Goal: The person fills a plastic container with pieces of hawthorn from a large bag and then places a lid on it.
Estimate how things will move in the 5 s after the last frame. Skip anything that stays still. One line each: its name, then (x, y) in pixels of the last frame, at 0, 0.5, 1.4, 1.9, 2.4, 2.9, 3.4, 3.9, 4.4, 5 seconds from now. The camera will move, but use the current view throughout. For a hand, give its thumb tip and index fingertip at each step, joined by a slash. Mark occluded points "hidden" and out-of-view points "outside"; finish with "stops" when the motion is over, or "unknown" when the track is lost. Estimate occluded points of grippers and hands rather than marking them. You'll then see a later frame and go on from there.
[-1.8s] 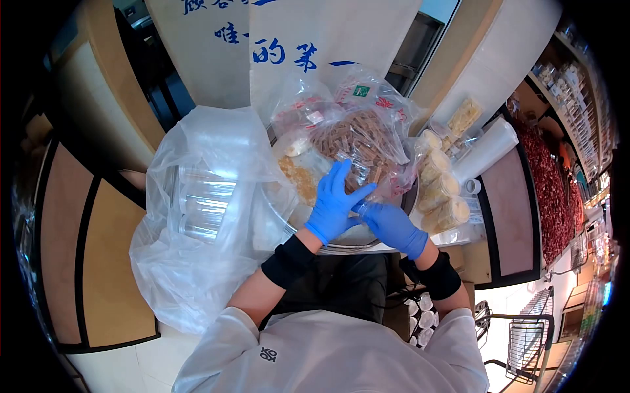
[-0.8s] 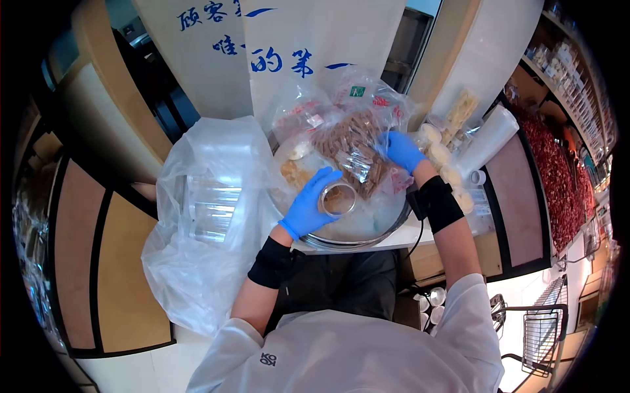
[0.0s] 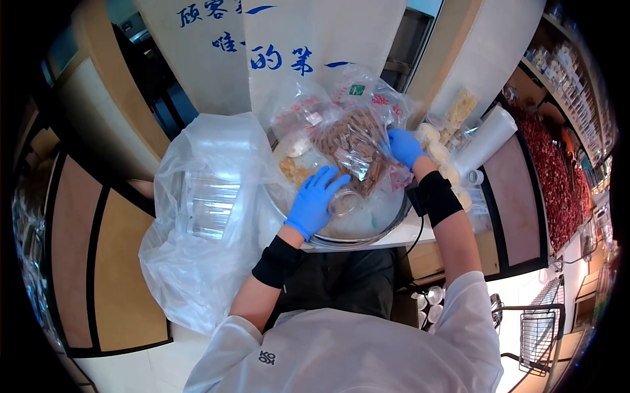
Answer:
clear plastic jar: (342, 202) (337, 195) (331, 189) (332, 190) (333, 192) (330, 192) (334, 194) (340, 199) (331, 195) (333, 196)
left hand: (330, 202)/(347, 175) (332, 203)/(337, 169) (335, 201)/(330, 165) (332, 202)/(332, 168) (331, 202)/(333, 169) (329, 202)/(330, 168) (334, 204)/(335, 169) (340, 210)/(344, 178) (333, 210)/(334, 171) (332, 211)/(336, 174)
right hand: (387, 137)/(386, 136) (392, 151)/(391, 141) (336, 187)/(336, 184) (335, 189)/(338, 185) (333, 191)/(334, 185) (335, 199)/(329, 200) (342, 197)/(332, 192) (384, 141)/(381, 139) (380, 145)/(381, 144) (384, 148)/(385, 145)

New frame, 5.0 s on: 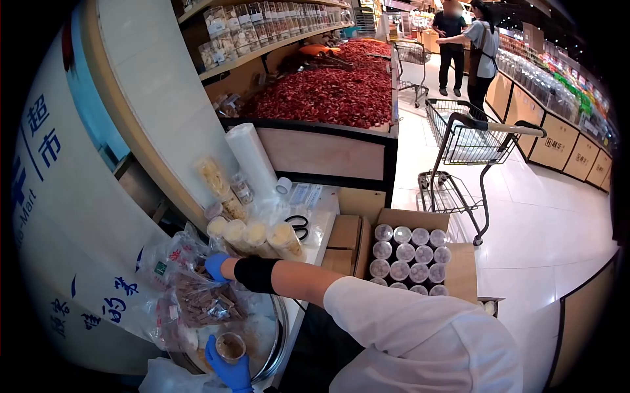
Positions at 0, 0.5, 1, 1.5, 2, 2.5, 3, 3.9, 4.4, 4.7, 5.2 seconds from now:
brown hawthorn strips: hidden hidden hidden (204, 289) (237, 341) hidden hidden hidden hidden hidden hidden
left hand: (242, 352)/(211, 337) (240, 353)/(210, 338) (242, 351)/(211, 336) (238, 349)/(208, 338) (244, 349)/(209, 337) (252, 353)/(216, 336) (253, 354)/(218, 335) (236, 350)/(199, 341) (236, 350)/(199, 341) (239, 350)/(202, 340) (247, 351)/(211, 338)
right hand: (213, 274)/(213, 270) (211, 274)/(213, 271) (215, 268)/(216, 267) (206, 296)/(200, 288) (240, 344)/(232, 343) (252, 352)/(240, 353) (256, 352)/(239, 358) (233, 342)/(233, 334) (238, 348)/(234, 340) (237, 343)/(234, 335) (241, 336)/(237, 330)

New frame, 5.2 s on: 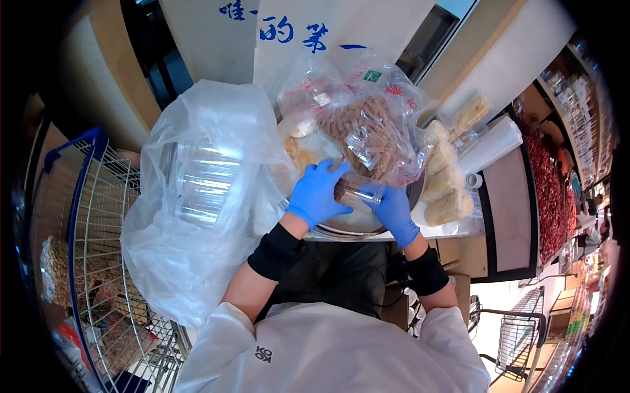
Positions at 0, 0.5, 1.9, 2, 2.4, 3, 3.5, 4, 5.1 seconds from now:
left hand: (347, 207)/(348, 162) (348, 210)/(349, 167) (343, 209)/(350, 168) (344, 209)/(351, 168) (343, 209)/(349, 167) (342, 210)/(355, 168) (341, 206)/(360, 166) (348, 193)/(340, 147) (355, 209)/(360, 163)
right hand: (361, 195)/(362, 187) (360, 197)/(360, 190) (357, 201)/(348, 190) (361, 201)/(350, 190) (366, 210)/(349, 206) (360, 217)/(341, 205) (356, 209)/(343, 191) (413, 179)/(407, 174) (398, 145)/(400, 141)

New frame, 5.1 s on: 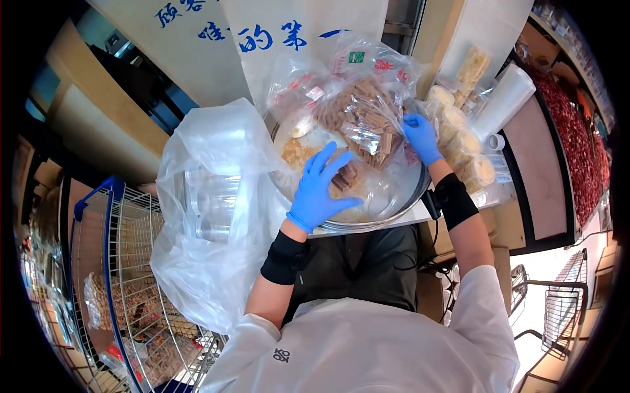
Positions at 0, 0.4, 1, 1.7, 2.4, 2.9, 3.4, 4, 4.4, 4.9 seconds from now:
clear plastic jar: (360, 184) (360, 176) (357, 170) (354, 174) (361, 181) (363, 180) (362, 180) (359, 184) stops
left hand: (357, 199)/(349, 151) (354, 190)/(335, 146) (352, 186)/(331, 142) (352, 189)/(332, 143) (353, 197)/(348, 151) (354, 196)/(348, 151) (355, 199)/(349, 152) (356, 201)/(352, 155) stops
right hand: (400, 121)/(402, 116) (401, 124)/(403, 120) (407, 117)/(407, 111) (382, 177)/(378, 170) (371, 197)/(347, 177) (385, 202)/(364, 190) (383, 202)/(358, 182) (378, 204)/(353, 186) (380, 207)/(355, 195) (382, 203)/(359, 191)

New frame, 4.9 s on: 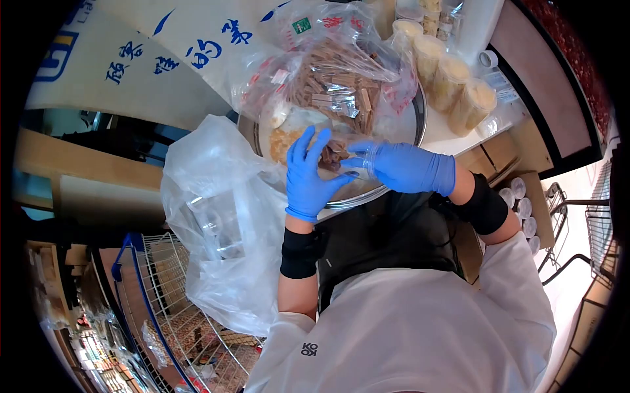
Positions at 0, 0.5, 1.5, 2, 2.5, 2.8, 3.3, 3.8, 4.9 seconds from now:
clear plastic jar: (348, 157) (348, 158) (357, 154) (358, 153) (357, 151) (355, 154) (357, 161) (349, 157) (339, 147)
left hand: (349, 173)/(327, 130) (345, 172)/(323, 130) (353, 169)/(320, 121) (350, 169)/(322, 125) (349, 170)/(318, 125) (349, 172)/(319, 123) (350, 173)/(334, 124) (340, 167)/(323, 125) (334, 161)/(304, 124)
right hand: (374, 169)/(345, 164) (382, 167)/(348, 160) (373, 167)/(348, 150) (380, 166)/(355, 146) (375, 165)/(355, 147) (376, 161)/(361, 144) (366, 175)/(355, 161) (367, 61)/(363, 57) (375, 55)/(375, 47)

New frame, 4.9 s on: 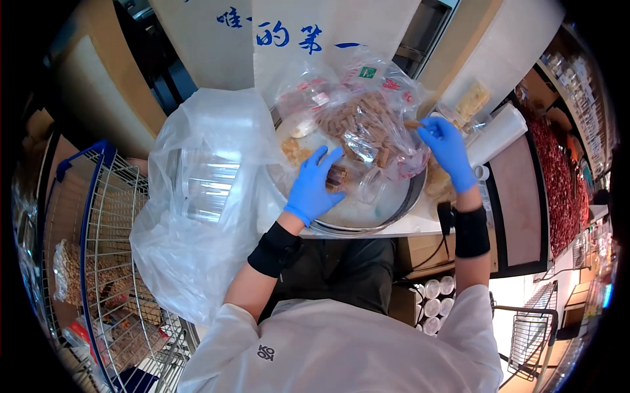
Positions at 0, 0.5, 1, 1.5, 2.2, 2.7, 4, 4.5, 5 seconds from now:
clear plastic jar: (354, 182) (350, 179) (354, 184) (358, 187) (359, 189) (363, 195) (354, 181) stops
brown hawthorn strips: (412, 125) (366, 190) hidden hidden hidden hidden hidden hidden hidden
left hand: (342, 191)/(339, 149) (341, 189)/(337, 147) (340, 191)/(344, 152) (344, 194)/(347, 152) (348, 195)/(351, 154) (350, 200)/(358, 159) (342, 189)/(334, 147) stops
right hand: (419, 131)/(420, 125) (377, 191)/(375, 181) (370, 206)/(355, 195) (381, 206)/(357, 188) (379, 213)/(354, 187) (379, 221)/(355, 191) (383, 123)/(390, 120) (382, 124)/(390, 120) (429, 136)/(432, 127)

